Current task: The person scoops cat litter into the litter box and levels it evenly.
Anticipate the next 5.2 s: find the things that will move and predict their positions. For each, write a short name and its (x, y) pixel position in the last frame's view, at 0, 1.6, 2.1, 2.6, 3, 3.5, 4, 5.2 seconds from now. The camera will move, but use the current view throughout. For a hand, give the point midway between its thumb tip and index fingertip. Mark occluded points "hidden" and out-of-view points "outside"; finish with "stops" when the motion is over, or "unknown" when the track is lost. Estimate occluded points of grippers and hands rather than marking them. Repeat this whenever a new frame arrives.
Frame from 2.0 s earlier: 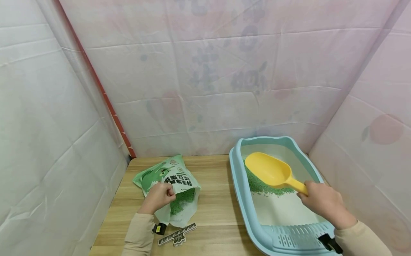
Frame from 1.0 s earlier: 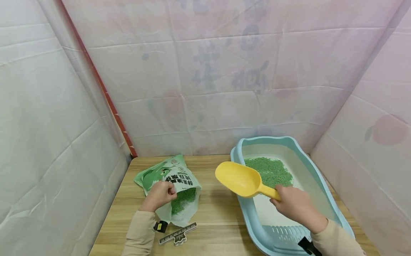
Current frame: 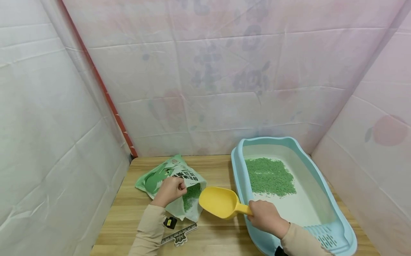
yellow plastic scoop: (223, 203) (211, 200) (205, 198) (201, 198) (197, 198) stops
right hand: (259, 220) (237, 218) (229, 215) (222, 214) (215, 214) (217, 216) (221, 221) (219, 220)

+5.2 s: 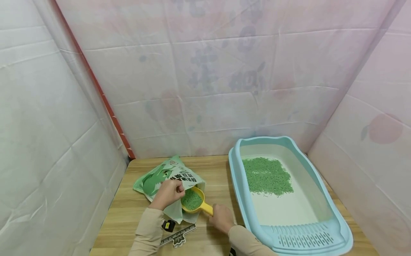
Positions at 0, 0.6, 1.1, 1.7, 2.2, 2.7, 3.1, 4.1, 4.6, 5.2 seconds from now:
yellow plastic scoop: (195, 201) (197, 203) (198, 204) (201, 205) (206, 205) (210, 205) (215, 205) (228, 196) (240, 189) (256, 182)
right hand: (217, 219) (223, 222) (224, 224) (232, 223) (240, 223) (246, 223) (253, 224) (268, 220) (279, 214) (293, 207)

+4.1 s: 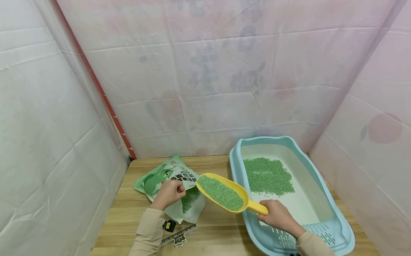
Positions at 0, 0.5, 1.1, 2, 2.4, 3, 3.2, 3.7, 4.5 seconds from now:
yellow plastic scoop: (229, 196) (241, 189) (256, 182) (270, 176) (277, 176) (279, 180) (279, 182) (277, 191) (276, 194)
right hand: (269, 220) (280, 214) (294, 207) (309, 204) (315, 202) (318, 203) (319, 204) (318, 207) (316, 204)

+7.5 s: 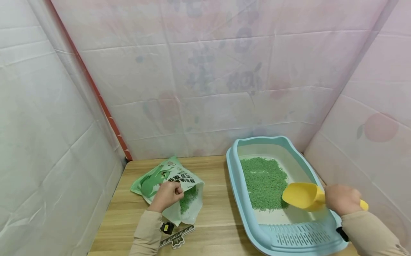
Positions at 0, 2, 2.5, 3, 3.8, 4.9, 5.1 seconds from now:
yellow plastic scoop: hidden hidden hidden (288, 187) (275, 179) (244, 187) (238, 191)

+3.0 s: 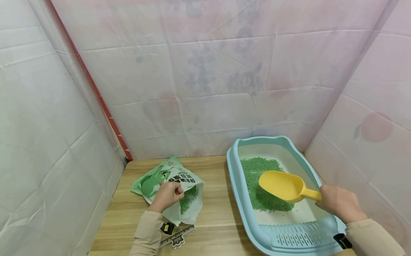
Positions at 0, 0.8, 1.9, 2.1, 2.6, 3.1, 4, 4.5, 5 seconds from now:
yellow plastic scoop: (289, 188) (276, 180) (245, 187) (238, 191) (223, 200) (215, 203) (211, 209) (205, 210) (195, 210)
right hand: (332, 205) (319, 199) (284, 204) (277, 205) (261, 210) (251, 211) (241, 217) (235, 218) (219, 221)

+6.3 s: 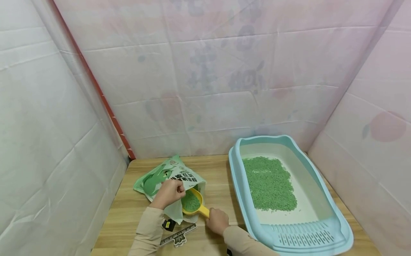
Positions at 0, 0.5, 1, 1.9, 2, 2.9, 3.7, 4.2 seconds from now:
yellow plastic scoop: (193, 203) (193, 203) (194, 200) (200, 203) (201, 203) (208, 206) (220, 210) (227, 196)
right hand: (215, 223) (215, 221) (217, 218) (226, 223) (229, 223) (242, 229) (256, 231) (260, 221)

